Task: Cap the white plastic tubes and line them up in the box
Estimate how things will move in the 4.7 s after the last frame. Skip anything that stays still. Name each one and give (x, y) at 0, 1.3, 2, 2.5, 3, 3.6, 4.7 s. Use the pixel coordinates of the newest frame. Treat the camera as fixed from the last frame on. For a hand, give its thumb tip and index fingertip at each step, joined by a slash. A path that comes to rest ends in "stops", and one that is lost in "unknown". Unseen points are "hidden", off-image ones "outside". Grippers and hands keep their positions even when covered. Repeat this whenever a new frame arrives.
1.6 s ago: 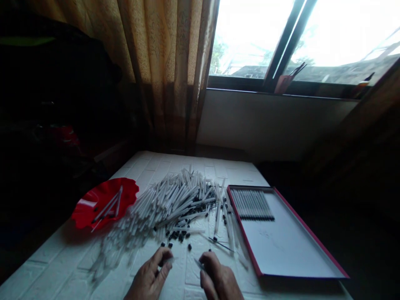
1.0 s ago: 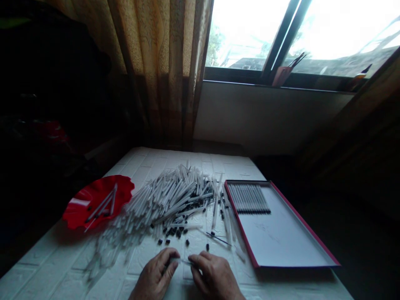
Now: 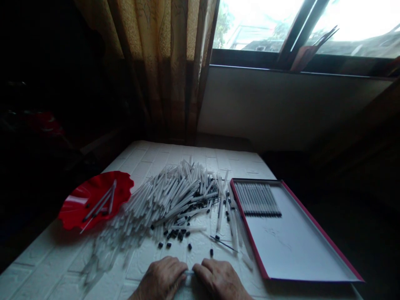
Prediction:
white plastic pen tube: (190, 272) (259, 231) (281, 200) (277, 201) stops
right hand: (198, 270)/(197, 275) (254, 212)/(252, 218) (277, 193)/(280, 192) (271, 189)/(273, 187) (253, 202)/(245, 197) (208, 214)/(200, 209) (213, 253)/(205, 241)

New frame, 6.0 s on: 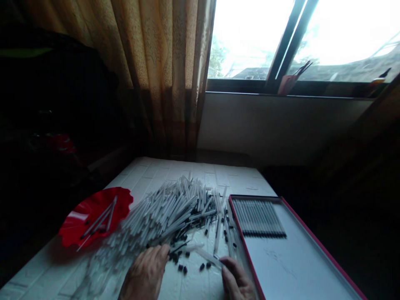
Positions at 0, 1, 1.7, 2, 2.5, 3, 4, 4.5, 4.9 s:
white plastic pen tube: hidden (204, 268) (197, 284) (201, 278) (200, 276) (199, 276) (196, 279) stops
thin black ink refill: (177, 249) (180, 264) (196, 284) hidden hidden hidden hidden hidden hidden
small black end cap: hidden hidden hidden hidden (179, 270) (182, 275) (179, 279) stops
left hand: (160, 255)/(170, 249) (163, 264)/(169, 262) (175, 267)/(184, 251) (174, 266)/(184, 262) (178, 273)/(180, 267) (180, 276)/(182, 269) (177, 276)/(180, 274) (174, 278)/(179, 276) (175, 280)/(180, 275)

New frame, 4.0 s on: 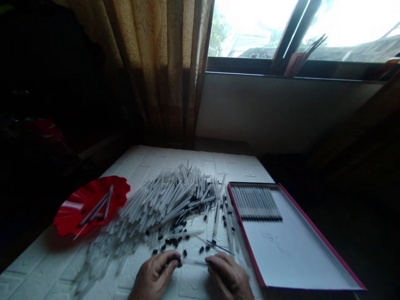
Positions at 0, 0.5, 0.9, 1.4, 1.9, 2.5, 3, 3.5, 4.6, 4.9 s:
white plastic pen tube: (196, 262) (195, 263) (195, 262) (195, 261) (195, 261) (195, 262) (187, 265) (187, 260) stops
small black end cap: (179, 262) (178, 260) (178, 261) (179, 259) (179, 259) (180, 261) (170, 263) (170, 260) stops
left hand: (178, 261)/(180, 258) (175, 262)/(179, 260) (176, 264)/(180, 259) (177, 261)/(179, 255) (177, 262)/(179, 259) (177, 264)/(180, 261) (168, 265)/(170, 262) stops
right hand: (212, 269)/(204, 261) (212, 269)/(205, 262) (212, 269)/(205, 262) (212, 269)/(205, 260) (212, 268)/(205, 261) (212, 269)/(203, 261) (202, 267)/(201, 266) (202, 264)/(201, 259) (207, 259)/(205, 265) (206, 263)/(205, 254)

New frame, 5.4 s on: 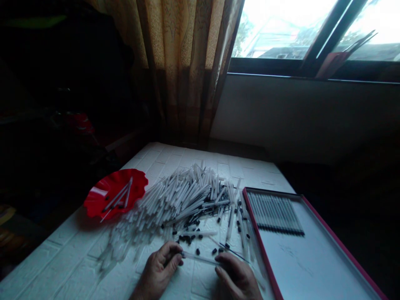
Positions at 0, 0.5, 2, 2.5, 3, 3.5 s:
white plastic pen tube: (201, 258) (200, 260) hidden hidden (194, 271) (190, 273)
clear plastic pen cap: hidden hidden (105, 261) (113, 258) (174, 267) (183, 272)
left hand: (181, 254)/(181, 255) (181, 254)/(181, 256) (115, 253)/(113, 253) (122, 254)/(127, 248) (170, 273)/(178, 267) (177, 278)/(184, 270)
right hand: (218, 267)/(216, 258) (220, 264)/(220, 278) unknown

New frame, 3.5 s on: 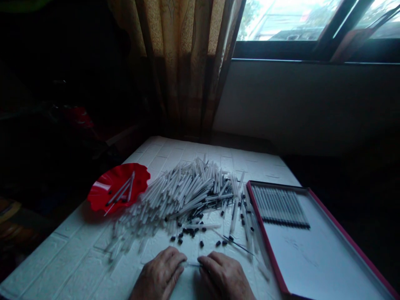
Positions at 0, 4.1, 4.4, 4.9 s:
white plastic pen tube: (194, 264) (307, 209) stops
right hand: (203, 268)/(199, 268) (284, 205)/(283, 198) (229, 218)/(221, 210) (216, 231)/(209, 223)

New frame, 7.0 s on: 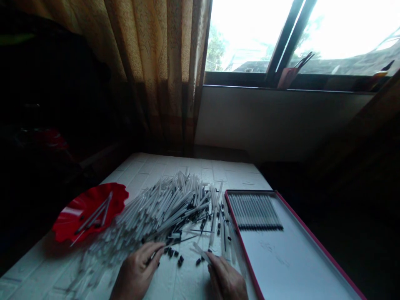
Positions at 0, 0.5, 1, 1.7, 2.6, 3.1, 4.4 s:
white plastic pen tube: (204, 255) (195, 265) (195, 268) (191, 276) (202, 264) (200, 260) (176, 278)
thin black ink refill: (182, 241) (157, 267) (157, 266) (167, 274) (201, 264) hidden hidden
small black end cap: hidden hidden hidden hidden hidden (182, 260) (161, 271)
left hand: (164, 249)/(166, 247) (133, 279)/(138, 270) (131, 274)/(137, 266) (143, 271)/(149, 270) (173, 268)/(184, 262) (176, 264)/(183, 262) (161, 269)/(165, 269)
right hand: (213, 269)/(205, 253) (207, 274)/(200, 261) (206, 277)/(197, 264) (203, 280)/(195, 269) (211, 275)/(204, 265) (210, 273)/(202, 262) (187, 286)/(183, 283)

